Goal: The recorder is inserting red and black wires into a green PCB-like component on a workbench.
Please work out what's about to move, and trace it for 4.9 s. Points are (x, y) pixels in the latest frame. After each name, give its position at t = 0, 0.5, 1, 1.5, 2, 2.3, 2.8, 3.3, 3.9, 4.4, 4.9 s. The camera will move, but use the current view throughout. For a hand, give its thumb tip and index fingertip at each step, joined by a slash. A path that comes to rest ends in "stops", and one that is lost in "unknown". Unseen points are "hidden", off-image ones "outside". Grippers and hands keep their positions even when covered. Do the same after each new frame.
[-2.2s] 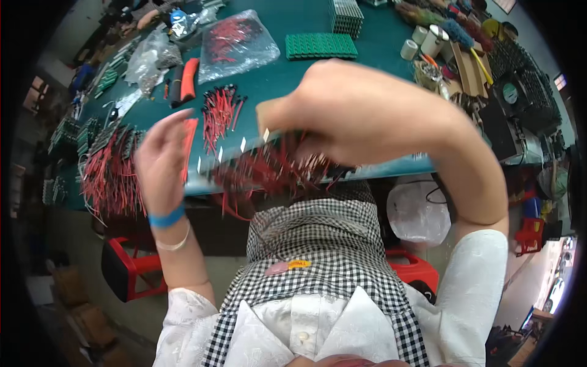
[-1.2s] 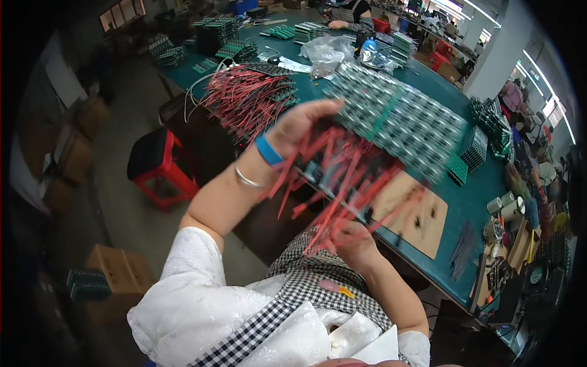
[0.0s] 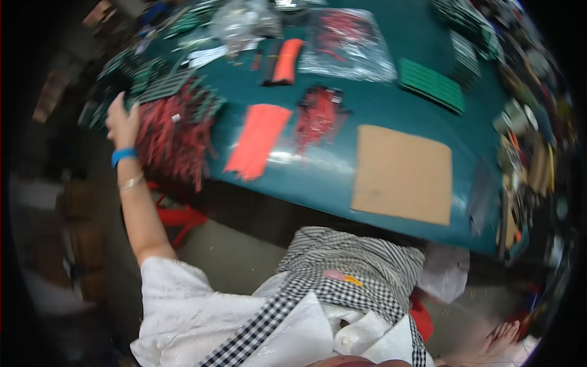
brown cardboard sheet: (403, 174) (411, 176) (421, 179) (414, 135) (420, 55) (425, 61) (444, 76) stops
green circuit board panel: (431, 85) (431, 85) (431, 86) (464, 73) (437, 183) (417, 179) (424, 188) (428, 194) (420, 192) stops
bunch of red wires: hidden hidden hidden hidden hidden hidden hidden hidden (263, 137) (261, 133) (296, 114)
bunch of black wires: hidden hidden hidden hidden hidden hidden hidden hidden (502, 191) (487, 179) (446, 144)
left hand: (136, 103)/(124, 95) (365, 221)/(383, 198) (382, 153)/(367, 127) (365, 103)/(372, 97) (378, 27)/(381, 24) (395, 36)/(389, 27) (398, 218)/(424, 168) (402, 233)/(428, 172) (266, 161)/(251, 153) (256, 153)/(249, 156) (298, 133)/(299, 134)
right hand: (516, 325)/(516, 321) (489, 228)/(492, 216) (451, 101)/(458, 105) (489, 92)/(488, 93) (462, 205)/(462, 203) (484, 210)/(486, 210) (480, 214)/(484, 212) (498, 215)/(502, 209) (479, 191)/(478, 189) (469, 181)/(468, 176) (429, 154)/(427, 152)

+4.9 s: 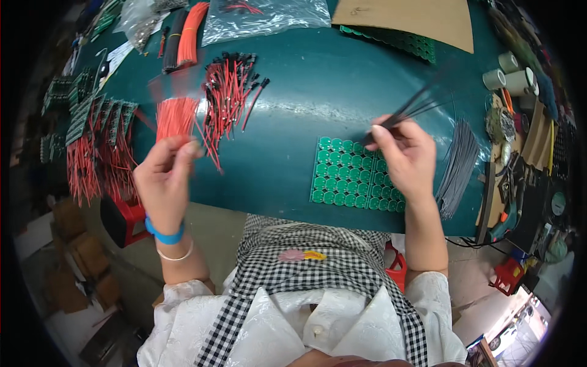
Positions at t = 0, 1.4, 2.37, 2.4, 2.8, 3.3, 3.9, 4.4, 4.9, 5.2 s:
bunch of red wires: (179, 115) (298, 95) (324, 105) (326, 105) (343, 104) (262, 116) (316, 103) (325, 107) (345, 106) (318, 109)
bunch of black wires: (402, 112) (387, 117) (408, 112) (409, 113) (400, 116) (387, 115) (374, 115) (417, 133) (418, 143) (398, 127)
left hand: (185, 139)/(189, 136) (300, 128)/(304, 124) (321, 138)/(322, 134) (321, 138)/(322, 134) (321, 142)/(322, 132) (294, 139)/(297, 135) (333, 146)/(334, 140) stops
right hand: (375, 128)/(372, 124) (348, 141)/(349, 136) (374, 132)/(374, 126) (374, 132)/(374, 126) (365, 142)/(366, 136) (355, 142)/(357, 136) (356, 141)/(359, 120) (393, 148)/(393, 143) (387, 158)/(386, 154) (368, 145)/(369, 140)

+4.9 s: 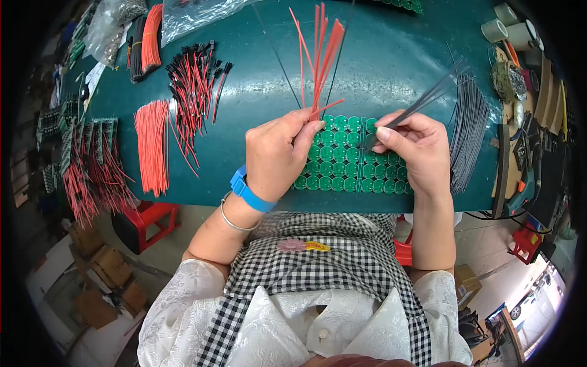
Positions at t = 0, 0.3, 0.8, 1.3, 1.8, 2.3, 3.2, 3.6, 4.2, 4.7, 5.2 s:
bunch of red wires: (320, 75) (287, 84) (287, 81) (281, 92) (298, 87) (289, 92) (291, 105) (287, 108) (280, 81) (280, 98) (308, 89)
bunch of black wires: (415, 106) (387, 90) (398, 100) (393, 99) (392, 99) (370, 99) (412, 98) (411, 98) (397, 99) stops
left hand: (314, 121)/(312, 112) (309, 120)/(307, 116) (309, 123)/(313, 122) (316, 128)/(315, 124) (329, 124)/(322, 119) (328, 122)/(323, 113) (329, 125)/(325, 118) (328, 126)/(324, 117) (320, 121)/(312, 92) (334, 132)/(334, 117) (337, 124)/(335, 115)
right hand: (378, 129)/(377, 124) (354, 115)/(354, 110) (356, 117)/(357, 109) (353, 118)/(356, 111) (352, 120)/(355, 112) (346, 123)/(345, 110) (382, 116)/(382, 108) (376, 115)/(376, 107) (364, 121)/(367, 116) (365, 119)/(368, 116) (365, 120)/(371, 119)

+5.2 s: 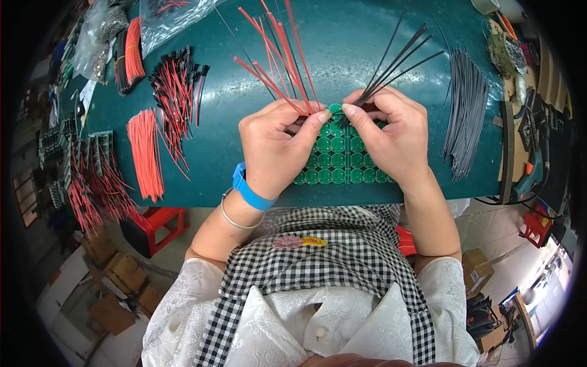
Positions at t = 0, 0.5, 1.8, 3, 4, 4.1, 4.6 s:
bunch of red wires: (286, 81) (293, 80) (274, 78) (299, 71) (319, 72) (326, 72) (305, 64)
bunch of black wires: (381, 81) (378, 77) (395, 79) (394, 80) (427, 84) (423, 84) (411, 85)
left hand: (321, 113)/(318, 104) (324, 114)/(319, 108) (301, 110)/(306, 100) (337, 110)/(321, 118) (336, 111)/(329, 109) (333, 111)/(331, 104) (330, 109)/(325, 87)
right hand: (349, 106)/(355, 105) (354, 100)/(355, 83) (360, 104)/(361, 97) (358, 105)/(362, 101) (394, 99)/(393, 92) (390, 101)/(388, 92) (380, 104)/(383, 100)

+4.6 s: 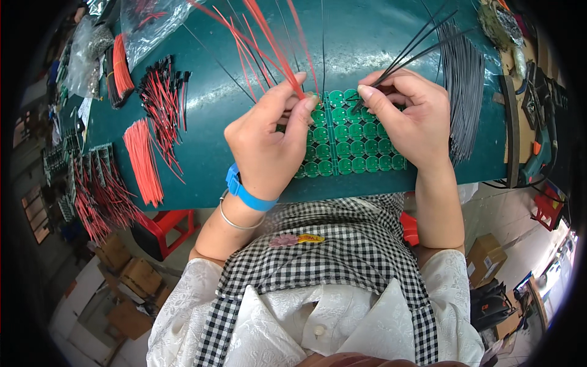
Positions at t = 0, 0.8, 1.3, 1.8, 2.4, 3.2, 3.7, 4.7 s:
bunch of red wires: (280, 57) (305, 53) (306, 53) (303, 56) (307, 53) (318, 54) (322, 53) (343, 58)
bunch of black wires: (396, 65) (411, 67) (408, 75) (413, 73) (408, 73) (380, 63) (432, 81) (426, 78)
left hand: (312, 100)/(303, 78) (338, 99)/(328, 98) (336, 101)/(328, 99) (332, 99)/(324, 98) (335, 103)/(329, 91) (348, 101)/(342, 97) stops
right hand: (365, 89)/(367, 85) (385, 89)/(385, 86) (378, 96)/(378, 93) (380, 93)/(381, 92) (376, 91)/(380, 85) (363, 89)/(365, 62) (399, 93)/(399, 88) (393, 91)/(394, 88)

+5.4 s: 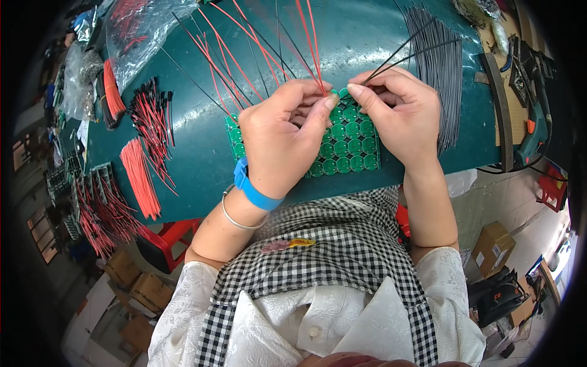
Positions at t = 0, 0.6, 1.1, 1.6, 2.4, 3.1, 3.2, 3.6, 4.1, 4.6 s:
bunch of red wires: (314, 55) (313, 59) (322, 64) (301, 52) (316, 62) (354, 43) hidden hidden hidden hidden
bunch of black wires: (387, 67) (384, 55) (390, 54) (398, 51) hidden hidden hidden hidden hidden hidden
left hand: (329, 98)/(325, 90) (335, 100)/(329, 97) (334, 103)/(329, 98) (332, 103)/(325, 93) (347, 94)/(341, 86) (346, 94)/(340, 78) (345, 95)/(339, 71) (266, 116)/(264, 110) (245, 96)/(242, 95) (246, 87)/(240, 93)
right hand: (353, 87)/(356, 81) (359, 82)/(357, 58) (363, 80)/(361, 60) (368, 74)/(365, 59) (368, 74)/(358, 57) (370, 74)/(358, 57) (369, 74)/(355, 56) (379, 74)/(367, 54) (395, 87)/(386, 71) (397, 101)/(386, 88)

